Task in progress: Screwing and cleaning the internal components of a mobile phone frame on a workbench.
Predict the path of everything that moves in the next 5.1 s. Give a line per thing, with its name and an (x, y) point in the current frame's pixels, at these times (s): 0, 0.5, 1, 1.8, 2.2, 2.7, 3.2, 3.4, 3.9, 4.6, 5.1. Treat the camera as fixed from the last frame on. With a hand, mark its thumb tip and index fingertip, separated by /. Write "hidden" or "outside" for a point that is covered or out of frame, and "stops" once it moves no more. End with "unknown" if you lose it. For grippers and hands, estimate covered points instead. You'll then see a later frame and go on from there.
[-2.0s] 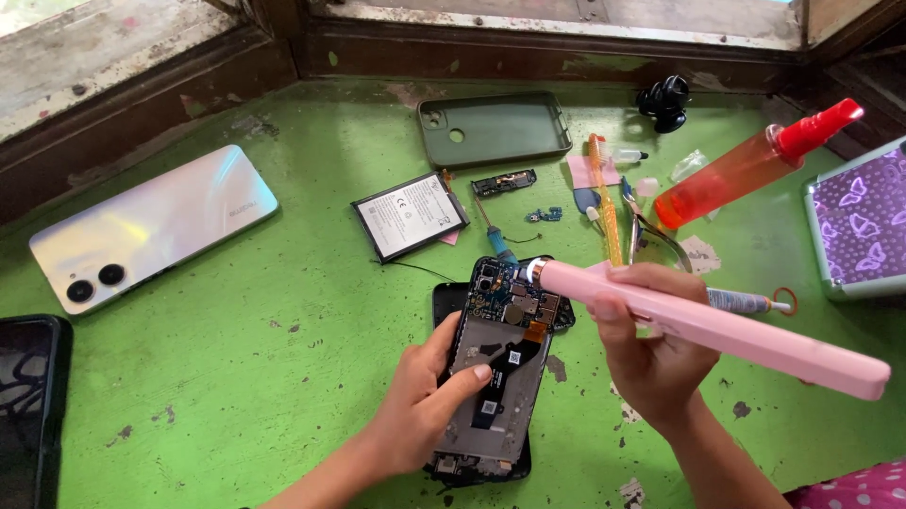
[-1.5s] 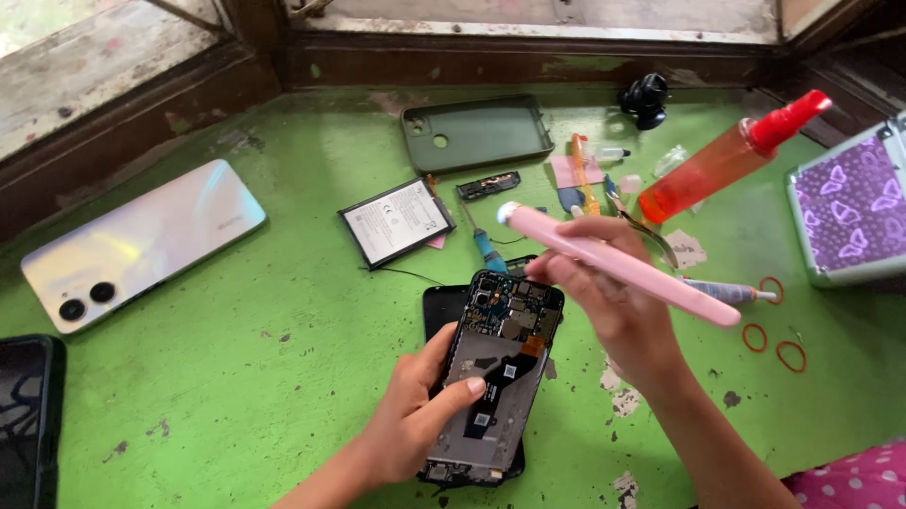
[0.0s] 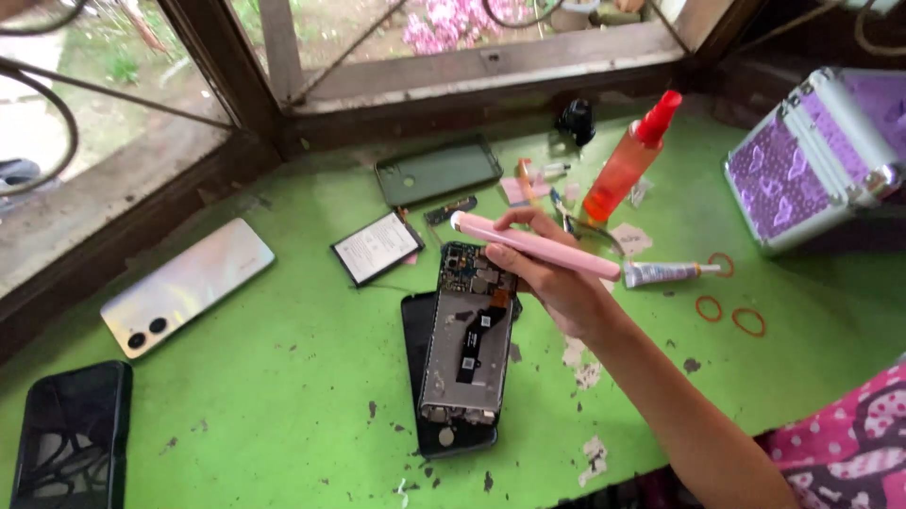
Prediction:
pink pen light: (537, 246) (534, 248) (543, 243) (500, 261) (568, 249) (579, 265) (542, 258) (542, 271) (541, 272) (549, 256) (548, 262)
opened phone frame with circuit board: (471, 334) (463, 335) (465, 327) (441, 345) (431, 342) (438, 345) (428, 351) (432, 356) stops
right hand: (491, 250)/(501, 228) (489, 249)/(499, 227) (498, 250)/(506, 224) (460, 261)/(469, 232) (541, 256)/(542, 234) (510, 269)/(517, 257) (508, 264)/(506, 261) (502, 276)/(504, 266) (501, 275)/(503, 263) (513, 258)/(514, 247) (508, 266)/(509, 256)

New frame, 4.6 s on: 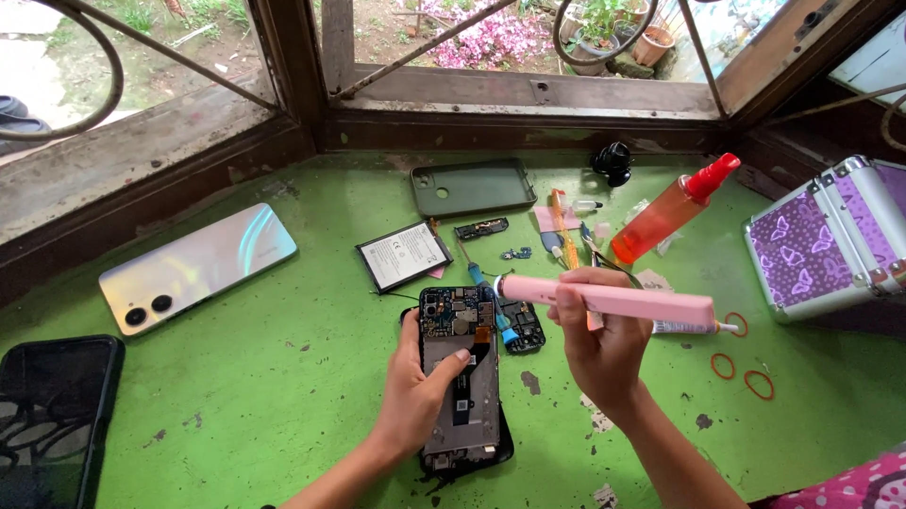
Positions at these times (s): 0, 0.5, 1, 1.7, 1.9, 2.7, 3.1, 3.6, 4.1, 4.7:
pink pen light: (604, 298) (603, 305) (596, 310) (587, 322) (578, 327) (589, 326) (572, 333) (543, 367) (550, 342) (530, 353)
left hand: (464, 353)/(410, 310) (464, 354)/(410, 310) (464, 354)/(409, 310) (465, 353)/(412, 309) (465, 352)/(415, 306) (465, 351)/(423, 304) (466, 353)/(420, 305) (466, 354)/(447, 310) stops
right hand: (567, 295)/(566, 283) (563, 303)/(561, 292) (557, 309)/(552, 307) (543, 329)/(543, 317) (535, 334)/(534, 321) (542, 330)/(541, 314) (528, 344)/(526, 319) (503, 376)/(503, 342) (511, 353)/(513, 324) (497, 361)/(496, 329)

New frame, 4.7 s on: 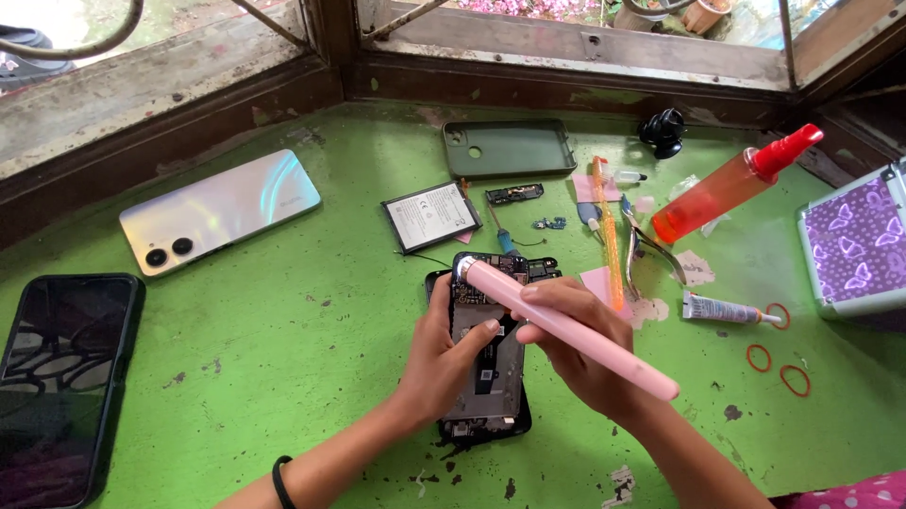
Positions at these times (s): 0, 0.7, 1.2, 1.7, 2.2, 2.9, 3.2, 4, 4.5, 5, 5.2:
pink pen light: (568, 328) (568, 330) (588, 309) (581, 321) (573, 325) (588, 312) (590, 316) (576, 327) (583, 312) (600, 307) (617, 299)
right hand: (529, 333)/(532, 300) (530, 332)/(534, 302) (542, 315)/(543, 292) (537, 327)/(542, 298) (528, 331)/(537, 295) (536, 314)/(543, 286) (539, 318)/(547, 290) (530, 326)/(535, 297) (534, 312)/(542, 285) (554, 308)/(558, 280) (561, 300)/(563, 277)

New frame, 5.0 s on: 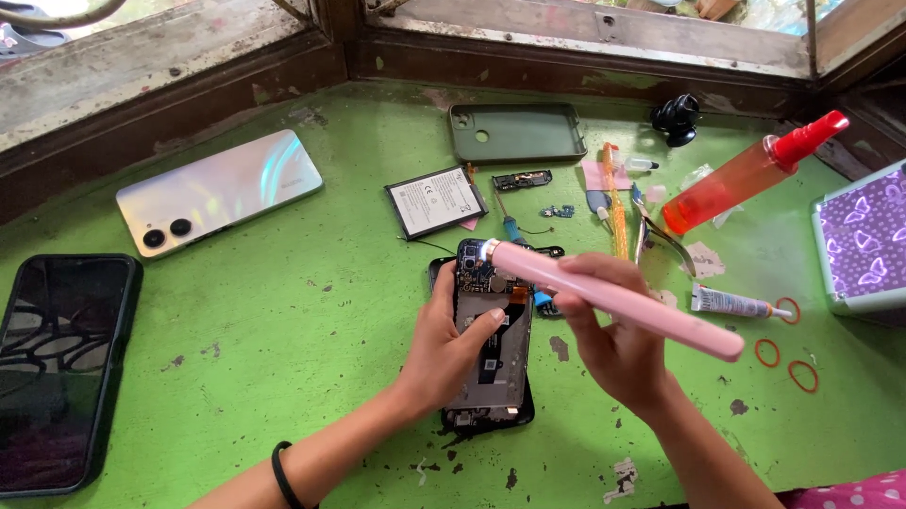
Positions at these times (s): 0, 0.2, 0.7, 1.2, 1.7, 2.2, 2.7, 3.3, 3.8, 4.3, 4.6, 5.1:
pink pen light: (613, 298) (631, 290) (630, 297) (627, 301) (663, 286) (671, 272) (672, 269) (664, 285) (657, 297) (643, 303) stops
right hand: (565, 298)/(569, 270) (572, 291)/(575, 267) (569, 294)/(574, 269) (565, 301)/(571, 283) (600, 280)/(602, 264) (611, 264)/(606, 263) (613, 261)/(606, 260) (595, 274)/(599, 269) (581, 283)/(588, 283) (572, 290)/(577, 285) stops

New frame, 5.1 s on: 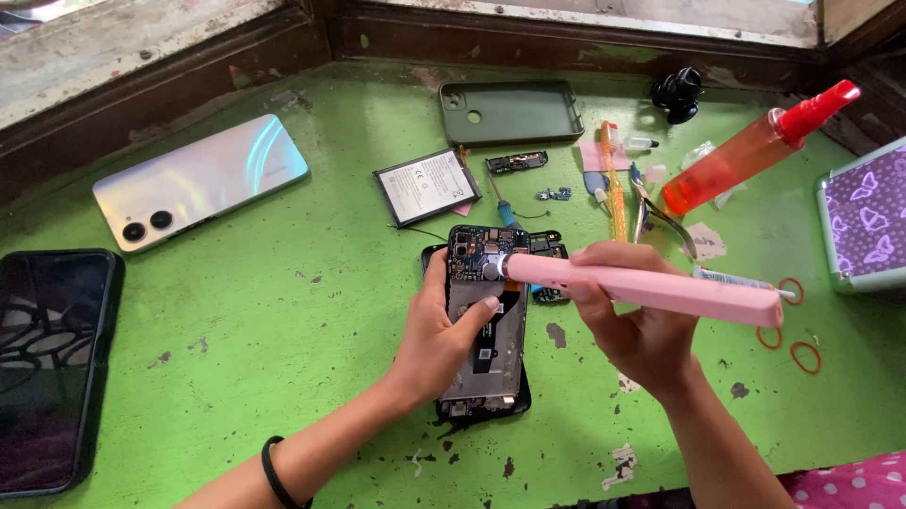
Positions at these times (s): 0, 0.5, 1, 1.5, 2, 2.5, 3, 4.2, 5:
pink pen light: (641, 287) (684, 283) (665, 284) (645, 269) (636, 272) (641, 273) (637, 284) (603, 299) (651, 270)
left hand: (491, 297)/(477, 249) (474, 267)/(466, 251) (445, 264)/(447, 257) (458, 291)/(466, 238) (459, 287)/(468, 237) (462, 284)/(473, 236) (461, 283)/(475, 240) (425, 270)/(474, 250) (431, 269)/(467, 253)
right hand: (570, 283)/(572, 264) (620, 277)/(617, 259) (599, 273)/(601, 257) (588, 263)/(588, 253) (575, 263)/(578, 254) (581, 265)/(581, 255) (574, 276)/(577, 257) (547, 300)/(553, 265) (587, 263)/(592, 241)

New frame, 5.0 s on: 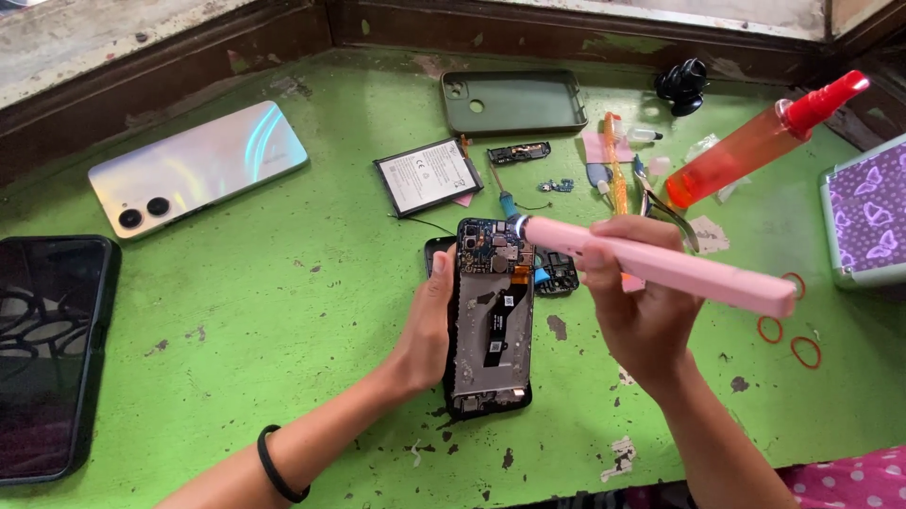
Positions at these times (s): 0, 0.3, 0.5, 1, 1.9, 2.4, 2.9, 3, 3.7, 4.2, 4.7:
pink pen light: (655, 262) (613, 282) (672, 258) (623, 287) (639, 265) (624, 205) (688, 167) (678, 167) (619, 188) stops
opened phone frame with circuit board: (493, 315) (492, 315) (492, 315) (492, 315) (494, 314) (491, 316) (492, 318) (489, 318) (475, 291) (473, 289) (469, 285)
left hand: (432, 259)/(469, 244) (434, 254)/(496, 235) (423, 264)/(472, 243) (430, 255)/(492, 242) (438, 255)/(495, 247) (437, 271)/(461, 244) (501, 290)/(470, 237) (495, 294)/(469, 238) (468, 261)/(424, 233) (467, 261)/(410, 237) (460, 261)/(415, 234)
right hand: (591, 254)/(596, 232) (553, 276)/(564, 245) (601, 246)/(608, 233) (556, 283)/(560, 257) (575, 262)/(578, 242) (598, 221)/(586, 195) (653, 196)/(638, 159) (660, 190)/(640, 156) (632, 189)/(597, 156) (620, 188)/(589, 168) (620, 195)/(592, 164)

